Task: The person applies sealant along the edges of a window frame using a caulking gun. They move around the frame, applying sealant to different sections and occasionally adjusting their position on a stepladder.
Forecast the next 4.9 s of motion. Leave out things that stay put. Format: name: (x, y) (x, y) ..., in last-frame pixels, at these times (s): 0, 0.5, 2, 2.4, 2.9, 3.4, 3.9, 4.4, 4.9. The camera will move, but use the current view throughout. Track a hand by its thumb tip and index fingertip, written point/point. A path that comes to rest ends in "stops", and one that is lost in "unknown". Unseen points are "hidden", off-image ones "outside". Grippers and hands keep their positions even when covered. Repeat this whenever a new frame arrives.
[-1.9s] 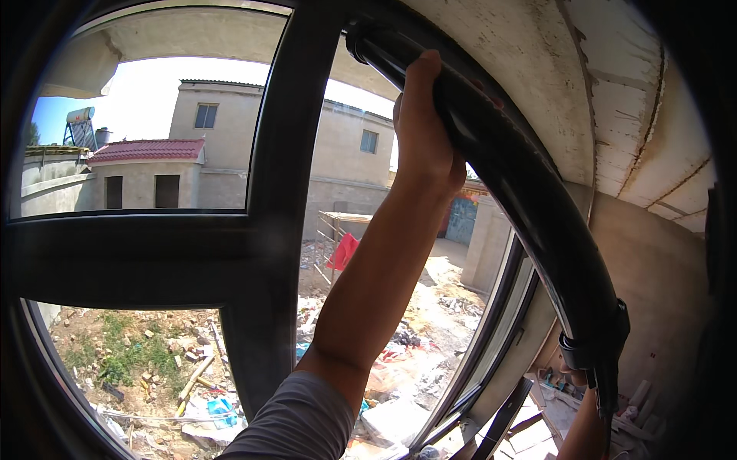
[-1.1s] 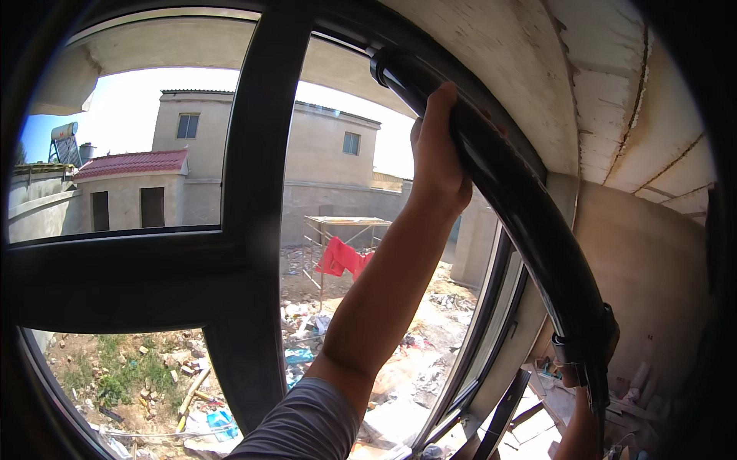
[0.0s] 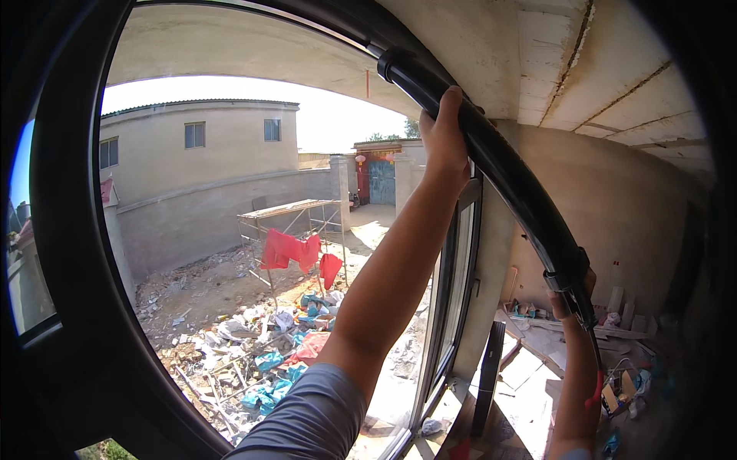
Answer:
black caulking gun: (516, 184) (514, 176) (510, 178) (512, 183) (537, 147) (543, 132) (541, 168) (523, 252) (505, 311)
left hand: (453, 88)/(466, 102) (459, 101)/(469, 112) (481, 117)/(464, 126) (497, 148)/(464, 136) (507, 114)/(460, 111) (512, 109)/(464, 114) (508, 151)/(461, 152) (504, 220)/(461, 218) (491, 273)/(452, 264)
right hand: (544, 290)/(560, 258) (542, 257)/(553, 249) (531, 233)/(541, 229) (526, 228)/(537, 227) (553, 188)/(537, 198) (563, 160)/(550, 194) (558, 199)/(551, 232) (540, 296)/(528, 331) (510, 361)/(501, 382)

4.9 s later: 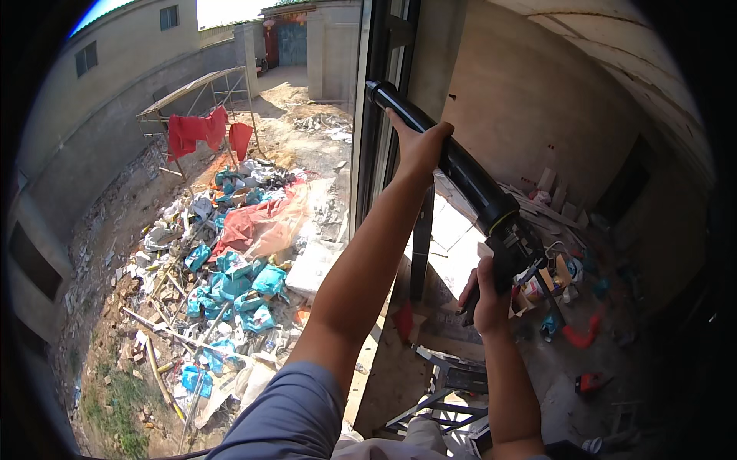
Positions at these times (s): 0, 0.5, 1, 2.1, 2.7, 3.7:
black caulking gun: (472, 184) (458, 204) (444, 232) (394, 305) (387, 323) (382, 331)
left hand: (450, 129)/(388, 114) (442, 154)/(386, 135) (434, 187)/(384, 163) (394, 278)/(365, 256) (388, 298)/(363, 278) (384, 311)/(361, 294)
right hand: (484, 257)/(469, 281) (471, 285)/(450, 275) (450, 307)/(437, 302) (392, 358)/(392, 363) (379, 374)/(393, 367) (378, 371)/(384, 362)

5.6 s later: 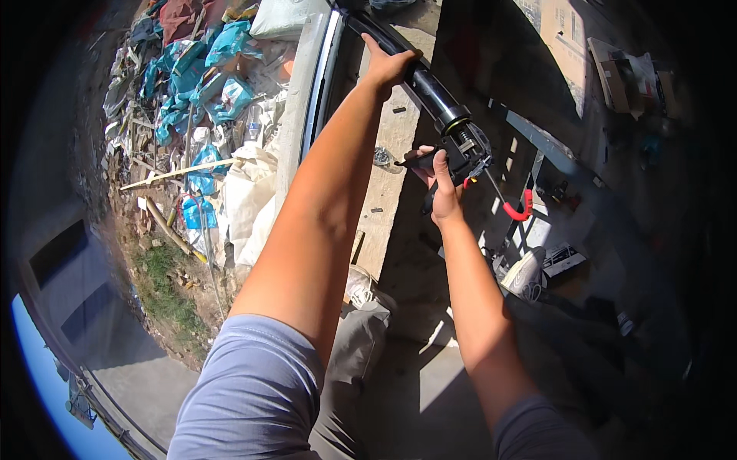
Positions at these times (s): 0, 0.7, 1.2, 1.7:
black caulking gun: (433, 95) (477, 41) (473, 63) (459, 88)
left hand: (420, 56)/(360, 40) (428, 17)/(398, 22) (424, 43)/(361, 48) (422, 64)/(352, 71)
right hand: (442, 151)/(424, 151) (521, 59)/(479, 102) (515, 81)/(482, 133) (511, 114)/(479, 166)

